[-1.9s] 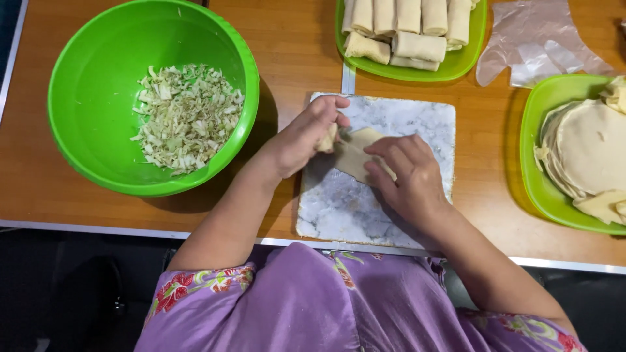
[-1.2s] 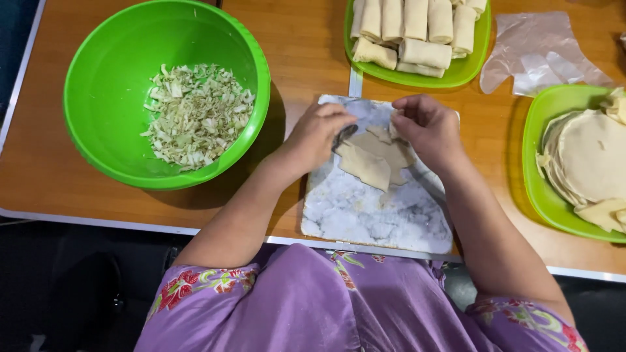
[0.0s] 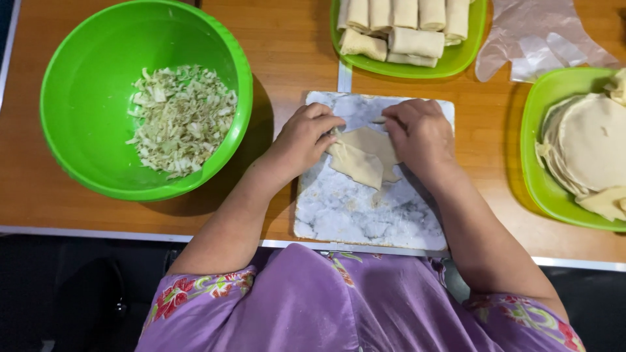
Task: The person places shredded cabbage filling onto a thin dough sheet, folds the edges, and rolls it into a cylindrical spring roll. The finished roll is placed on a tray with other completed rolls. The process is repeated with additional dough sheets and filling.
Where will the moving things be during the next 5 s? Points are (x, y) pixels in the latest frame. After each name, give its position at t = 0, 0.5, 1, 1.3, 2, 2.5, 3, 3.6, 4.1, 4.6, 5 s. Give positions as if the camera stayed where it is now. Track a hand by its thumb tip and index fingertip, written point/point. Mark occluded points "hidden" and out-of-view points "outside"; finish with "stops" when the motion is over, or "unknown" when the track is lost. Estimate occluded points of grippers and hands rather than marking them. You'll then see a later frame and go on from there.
torn dough sheet piece: hidden outside outside outside outside (522, 83) (357, 136) (349, 133) (357, 133) (378, 124) (386, 126)
left hand: (336, 141)/(343, 122) (366, 177)/(375, 166) (366, 176)/(372, 165) (364, 175)/(372, 165) (359, 174)/(369, 162) (362, 152)/(368, 113) (351, 133)/(363, 113) (330, 115)/(341, 119) (334, 115)/(345, 123) (352, 148)/(360, 128) (345, 139)/(351, 130)
right hand: (390, 121)/(388, 112) (565, 87)/(572, 78) outside outside outside (594, 31)/(579, 34) (368, 119)/(365, 97) (347, 149)/(360, 110) (376, 120)/(370, 119) (405, 93)/(399, 103) (411, 92)/(404, 100)

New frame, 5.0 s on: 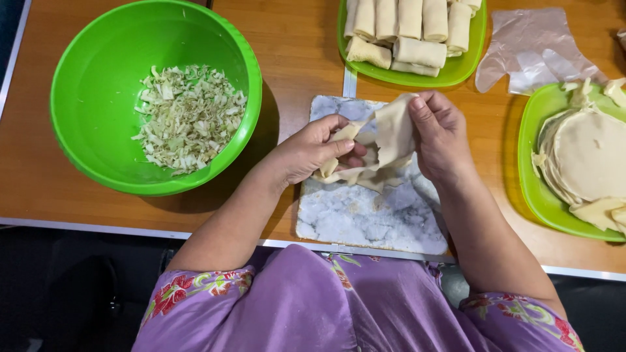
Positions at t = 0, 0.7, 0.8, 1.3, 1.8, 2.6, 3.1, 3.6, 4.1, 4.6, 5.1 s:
torn dough sheet piece: (391, 133) (460, 131) (444, 137) (421, 172) (354, 197) (360, 194) stops
narrow dough scrap strip: hidden (328, 136) (326, 132) (305, 111) (317, 115) (435, 133) outside outside (590, 83) stops
left hand: (353, 143)/(358, 135) (337, 126)/(345, 123) (330, 117)/(338, 111) (307, 93)/(313, 88) (319, 100)/(327, 96) (386, 107)/(413, 121) (357, 129)/(365, 118) (350, 138)/(359, 119) (360, 135)/(369, 116) (352, 152)/(361, 119) (325, 175)/(333, 161)
right hand: (418, 100)/(411, 107) (478, 107)/(470, 111) (462, 117)/(452, 121) (425, 148)/(418, 145) (366, 195)/(359, 173) (430, 146)/(433, 131) outside (575, 95)/(580, 74) (362, 151)/(367, 133) (488, 96)/(486, 90) (581, 118)/(570, 103)

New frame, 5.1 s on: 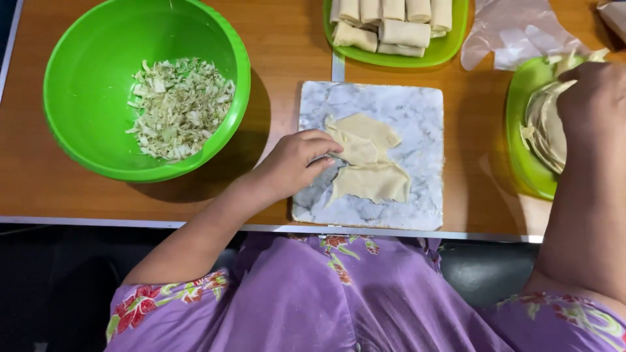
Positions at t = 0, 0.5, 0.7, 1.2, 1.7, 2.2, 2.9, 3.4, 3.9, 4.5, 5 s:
layered patch of dough sheet: (363, 139) (358, 141) (358, 136) (358, 135) (345, 135) (338, 138) (359, 139) (359, 139) (356, 143) (356, 143) (358, 123)
left hand: (331, 163)/(339, 149) (342, 129)/(350, 111) (338, 133)/(341, 129) (342, 133)/(341, 131) (323, 126)/(333, 115) (320, 127)/(329, 114) (332, 133)/(335, 111) (335, 121)/(345, 105) (347, 139)/(343, 119) (344, 142)/(345, 122) (348, 131)/(349, 98)
right hand: (575, 99)/(562, 86) (424, 98)/(422, 91) (372, 125)/(370, 118) (374, 118)/(373, 111) (355, 133)/(353, 125) (344, 136)/(337, 126) (572, 98)/(587, 75) (546, 92)/(551, 75) (366, 141)/(378, 121) (365, 146)/(367, 119) (371, 123)/(377, 86)

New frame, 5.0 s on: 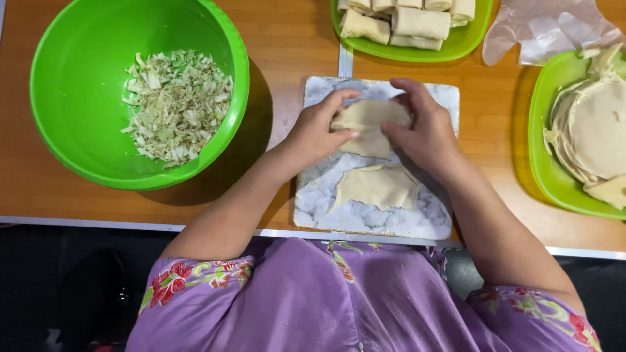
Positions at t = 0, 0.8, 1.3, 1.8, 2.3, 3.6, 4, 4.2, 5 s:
layered patch of dough sheet: (370, 127) (367, 127) (365, 119) (365, 119) (365, 119) (360, 129) (369, 126) (376, 130) (370, 152)
torn dough sheet piece: (377, 187) (351, 195) (351, 170) (369, 167) (374, 195) stops
left hand: (358, 136)/(360, 98) (340, 126)/(348, 110) (320, 137)/(375, 148) (350, 169)/(365, 154) (347, 163)/(353, 145) (343, 131)/(335, 112) (348, 125)/(341, 111) (353, 132)/(351, 105) (343, 153)/(347, 114)
right hand: (384, 127)/(393, 85) (350, 194)/(341, 179) (375, 147)/(380, 139) (410, 165)/(402, 152) (415, 162)/(418, 144) (373, 136)/(388, 120) (382, 128)/(390, 106) (393, 131)/(402, 97) (402, 142)/(399, 112)

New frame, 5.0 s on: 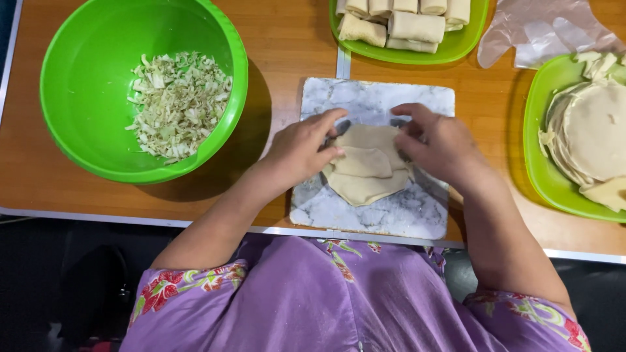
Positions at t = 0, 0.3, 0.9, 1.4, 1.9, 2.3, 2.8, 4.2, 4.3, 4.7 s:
layered patch of dough sheet: (367, 151) (374, 152) (379, 144) (385, 147) (383, 147) (382, 146) (379, 147) (371, 152) stops
left hand: (341, 152)/(345, 113) (350, 166)/(366, 149) (377, 183)/(378, 175) (378, 147)/(376, 147) (377, 145)/(374, 147) (375, 142)/(371, 146) (374, 165)/(368, 153) (328, 153)/(338, 131) (324, 155)/(333, 133) (328, 167)/(337, 150)
right hand: (400, 141)/(397, 112) (399, 140)/(398, 129) (416, 161)/(416, 148) (417, 152)/(414, 139) (392, 162)/(397, 142) (392, 164)/(396, 149) (387, 160)/(392, 150) (481, 124)/(481, 114) (509, 117)/(508, 108) outside

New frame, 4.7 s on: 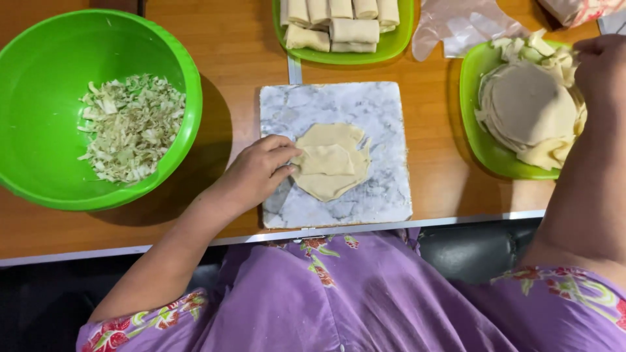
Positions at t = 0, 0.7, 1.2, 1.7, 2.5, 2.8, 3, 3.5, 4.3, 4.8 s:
square marble-patterned board: (335, 154) (335, 154) (335, 154) (335, 154) (335, 154) (335, 154) (335, 154) (335, 154) (341, 172) (353, 177)
layered patch of dough sheet: (330, 154) (322, 154) (321, 159) (328, 161) (328, 160) (329, 161) (324, 163) (325, 170) (325, 170) (355, 184)
torn dough sheet piece: (328, 187) (328, 187) (328, 187) (328, 187) (328, 187) (328, 187) (328, 187) (328, 187) (328, 187) (339, 211)
left hand: (292, 171)/(299, 154) (297, 157)/(295, 142) (296, 157)/(293, 145) (307, 158)/(304, 145) (320, 145)/(317, 121) (317, 141)/(320, 119) (318, 142)/(319, 114) (292, 175)/(287, 159) (280, 241)/(274, 197) (272, 225)/(254, 180)
right hand: (591, 59)/(590, 48) (344, 132)/(339, 124) (354, 133)/(351, 126) (359, 147)/(360, 140) (350, 143)/(341, 127) (341, 141)/(339, 120) (329, 150)/(327, 114) (325, 149)/(317, 125) (348, 117)/(356, 86) (369, 97)/(376, 106)

